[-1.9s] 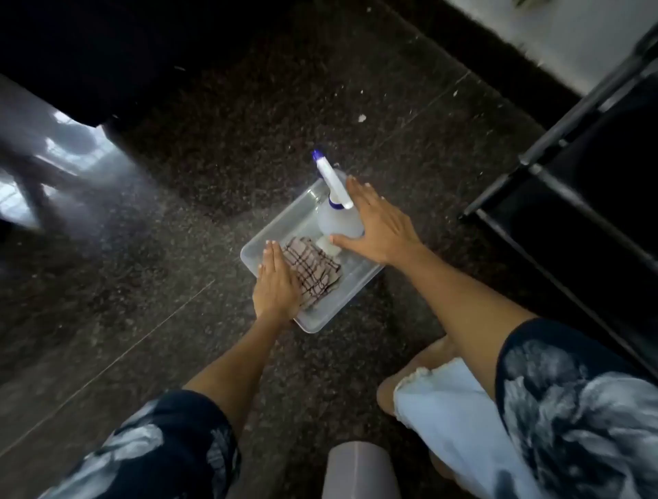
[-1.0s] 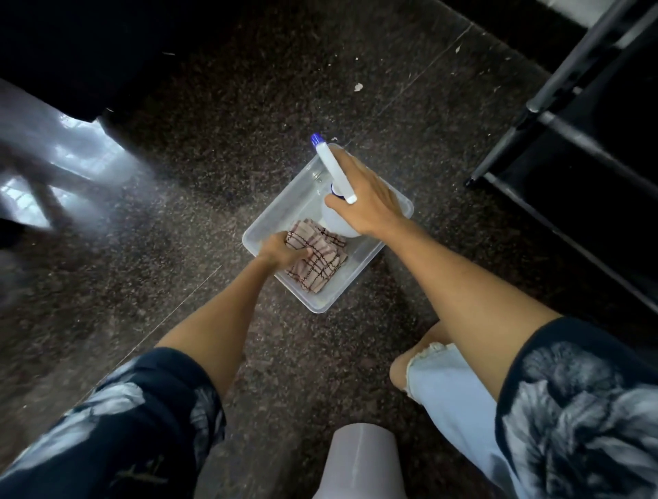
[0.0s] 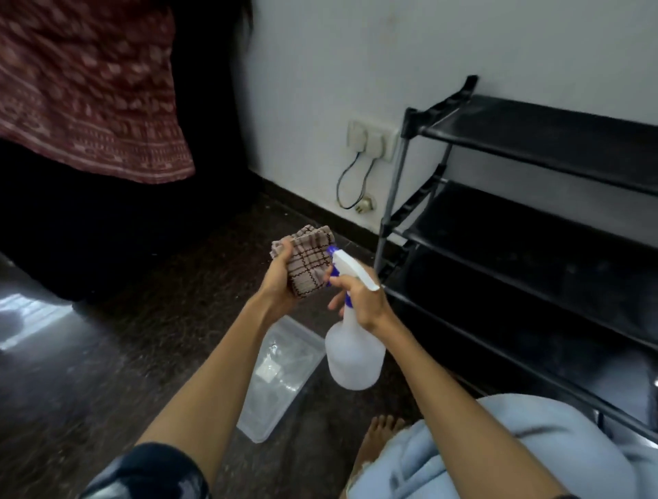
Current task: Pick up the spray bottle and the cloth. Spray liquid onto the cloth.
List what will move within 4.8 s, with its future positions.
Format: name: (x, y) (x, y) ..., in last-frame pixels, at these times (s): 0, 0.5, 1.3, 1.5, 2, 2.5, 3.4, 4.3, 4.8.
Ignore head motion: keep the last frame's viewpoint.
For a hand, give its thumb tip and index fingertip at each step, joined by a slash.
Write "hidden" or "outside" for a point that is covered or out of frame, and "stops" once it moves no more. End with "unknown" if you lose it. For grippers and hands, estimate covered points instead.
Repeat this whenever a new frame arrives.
white spray bottle with blue nozzle: (354, 335) (364, 355) (355, 366) (357, 364) (352, 377) (354, 386) (343, 386) (350, 401) (327, 379)
folded plaid cloth: (306, 259) (329, 257) (320, 270) (319, 277) (310, 277) (303, 279) (297, 297) (285, 299) (276, 306)
left hand: (287, 240)/(323, 249) (311, 234)/(339, 245) (307, 245)/(336, 261) (304, 252)/(336, 267) (294, 255)/(324, 269) (286, 256)/(317, 266) (282, 273)/(313, 285) (264, 278)/(294, 284) (256, 286)/(285, 295)
right hand: (331, 278)/(325, 276) (338, 304)/(334, 297) (334, 309)/(329, 304) (340, 305)/(338, 301) (323, 323)/(324, 323) (323, 326)/(323, 323) (320, 326)/(318, 328) (318, 341)/(317, 335) (307, 343)/(305, 332)

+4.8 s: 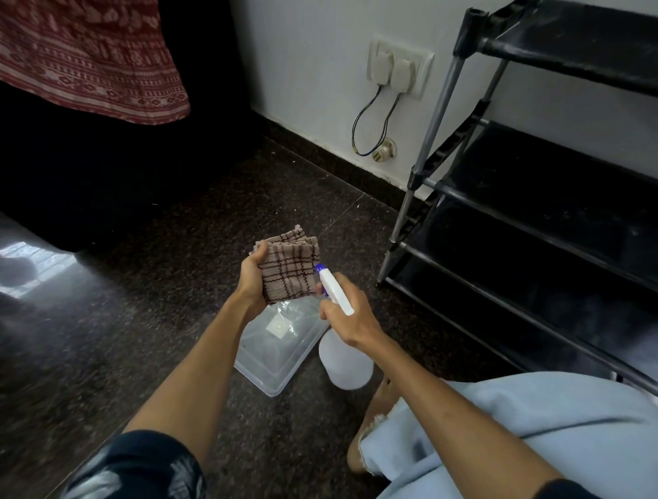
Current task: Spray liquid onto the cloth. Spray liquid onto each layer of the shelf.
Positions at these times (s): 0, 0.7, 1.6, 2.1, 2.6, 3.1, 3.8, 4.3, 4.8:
white spray bottle with blue nozzle: (344, 345) (345, 326) outside outside outside outside outside outside outside
folded plaid cloth: (288, 265) (296, 278) (542, 156) (536, 175) (571, 178) (582, 176) (651, 202) outside outside
left hand: (265, 243)/(297, 253) (272, 254)/(306, 263) (524, 84)/(577, 124) (515, 102)/(576, 149) (560, 103)/(602, 145) (569, 98)/(609, 145) (646, 121)/outside outside outside
right hand: (322, 306)/(320, 295) (334, 291)/(332, 269) outside outside outside outside outside outside outside

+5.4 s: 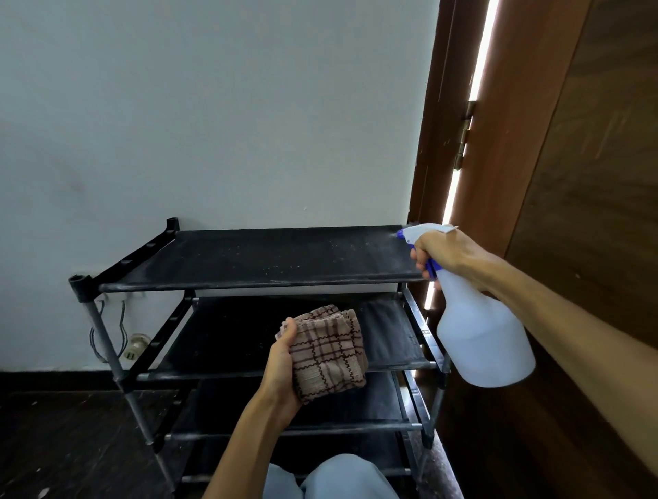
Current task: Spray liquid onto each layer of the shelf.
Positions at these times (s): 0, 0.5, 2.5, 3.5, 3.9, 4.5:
white spray bottle with blue nozzle: (476, 319) (446, 377) hidden hidden hidden hidden
folded plaid cloth: (326, 352) (269, 358) hidden hidden hidden hidden
left hand: (292, 317)/(333, 327) (225, 330)/(267, 328) unknown
right hand: (421, 260)/(414, 263) (398, 304)/(395, 313) unknown

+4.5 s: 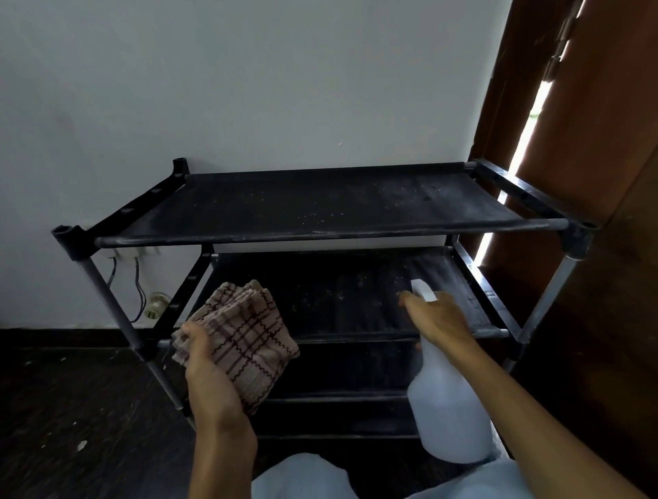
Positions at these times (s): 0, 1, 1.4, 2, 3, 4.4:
white spray bottle with blue nozzle: hidden hidden hidden hidden (370, 449) (321, 470)
folded plaid cloth: hidden hidden hidden hidden (119, 407) (214, 387)

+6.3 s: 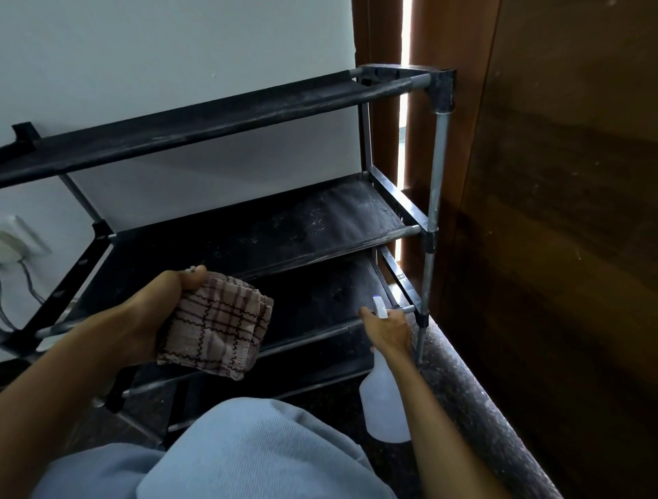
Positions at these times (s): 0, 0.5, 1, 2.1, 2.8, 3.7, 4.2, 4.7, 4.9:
white spray bottle with blue nozzle: (386, 385) (383, 404) (326, 438) (304, 430) (376, 420) (428, 419) (411, 430) (346, 436) (271, 395)
folded plaid cloth: hidden hidden (96, 437) (172, 472) (204, 449) (223, 431) (200, 445) (139, 467) (88, 469)
right hand: (363, 307)/(369, 323) (352, 329)/(358, 344) (280, 409)/(286, 414) (251, 388)/(266, 391) (327, 365)/(342, 374) (386, 350)/(397, 366) (364, 365)/(368, 374) (296, 383)/(304, 393) (234, 398)/(252, 403)

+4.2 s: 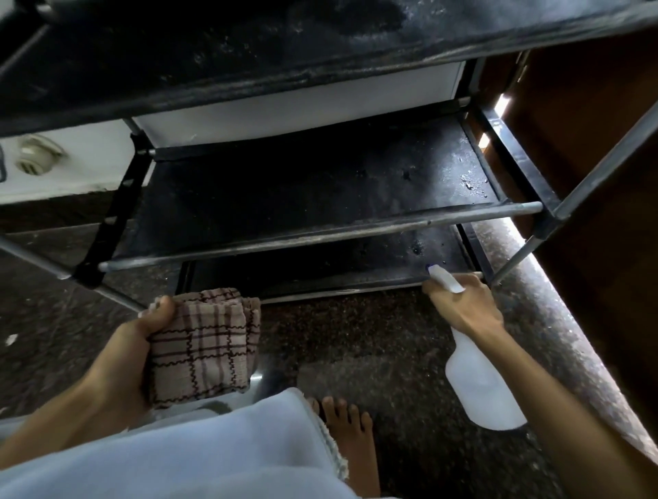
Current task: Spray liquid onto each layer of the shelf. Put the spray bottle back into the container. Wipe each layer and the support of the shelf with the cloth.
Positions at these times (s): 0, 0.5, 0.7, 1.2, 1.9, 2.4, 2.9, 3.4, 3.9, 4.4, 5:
white spray bottle with blue nozzle: (478, 365) (401, 366) (310, 306) outside outside outside outside outside hidden hidden hidden
folded plaid cloth: (204, 347) (115, 369) (21, 373) outside outside outside outside outside hidden hidden hidden
left hand: (167, 296)/(213, 319) (55, 320)/(129, 332) outside/(39, 336) outside outside outside outside outside unknown
right hand: (428, 277)/(430, 289) (337, 288)/(348, 302) (252, 301)/(280, 312) outside outside outside outside outside unknown

